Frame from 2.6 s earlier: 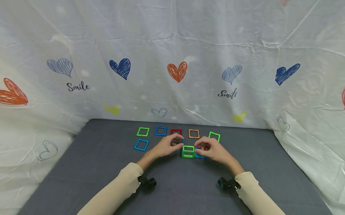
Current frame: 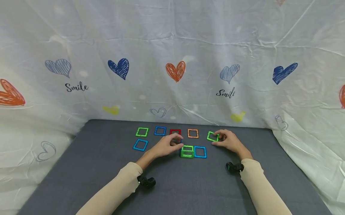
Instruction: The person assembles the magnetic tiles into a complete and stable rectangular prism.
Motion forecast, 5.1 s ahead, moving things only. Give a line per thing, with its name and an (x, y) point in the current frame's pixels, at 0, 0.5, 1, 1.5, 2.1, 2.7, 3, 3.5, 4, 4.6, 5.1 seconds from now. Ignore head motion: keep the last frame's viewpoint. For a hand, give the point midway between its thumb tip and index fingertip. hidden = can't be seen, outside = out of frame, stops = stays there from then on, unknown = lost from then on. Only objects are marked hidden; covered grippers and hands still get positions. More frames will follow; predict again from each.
green square magnetic tile: (213, 137) (213, 137) (214, 138) (217, 139) (218, 140) (215, 144) (213, 145) (210, 146) (209, 152) stops
right hand: (212, 140) (213, 142) (215, 143) (219, 144) (221, 145) (218, 148) (216, 149) (214, 149) (212, 149) (211, 150) (211, 152)

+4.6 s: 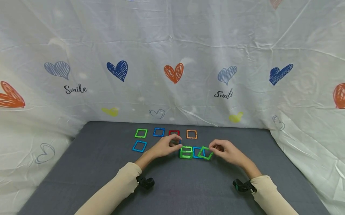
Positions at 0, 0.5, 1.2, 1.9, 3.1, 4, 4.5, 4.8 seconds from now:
right hand: (209, 150) (209, 152) (206, 154) (203, 154) (205, 152) (204, 147) (201, 146) (200, 148)

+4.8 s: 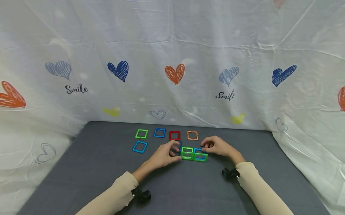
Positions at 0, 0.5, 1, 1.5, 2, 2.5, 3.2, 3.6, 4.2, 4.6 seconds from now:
green square magnetic tile: (201, 157) (199, 160) (190, 166) (181, 166) (181, 166) (181, 166) (180, 157) (181, 151) (184, 148) (183, 147)
green and blue magnetic tile assembly: (194, 153) (192, 155) (190, 158) (188, 159) (188, 159) (189, 159) (188, 157) (190, 155) stops
left hand: (180, 152) (178, 152) (178, 149) (181, 147) (174, 159) (177, 166) (175, 159) (175, 152) (177, 147) (175, 148)
right hand: (201, 149) (202, 155) (201, 167) (196, 174) (200, 155) (194, 147) (198, 151) (202, 159) (202, 166) (202, 167)

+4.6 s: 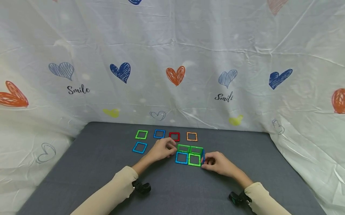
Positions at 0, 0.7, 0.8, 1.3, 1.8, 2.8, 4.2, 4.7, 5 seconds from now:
left hand: (175, 148) (163, 155) (162, 156) (151, 156) (139, 150) (138, 151) (135, 149) (135, 148) (139, 147)

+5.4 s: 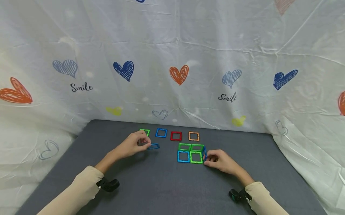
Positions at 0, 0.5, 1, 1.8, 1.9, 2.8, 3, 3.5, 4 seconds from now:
light blue square magnetic tile: (154, 147) (166, 150) (174, 156) (185, 160) (186, 160) (194, 162) (195, 162) (198, 161) (198, 161)
left hand: (149, 146) (161, 147) (172, 153) (182, 158) (183, 158) (192, 159) (193, 159) (197, 160) (194, 160)

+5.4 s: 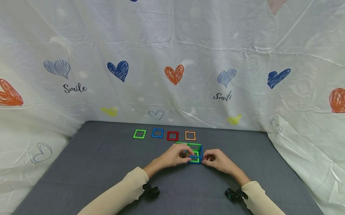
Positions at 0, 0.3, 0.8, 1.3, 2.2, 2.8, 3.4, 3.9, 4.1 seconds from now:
left hand: (192, 159) (190, 158) (174, 156) (151, 156) (140, 141) (140, 138) (136, 138) stops

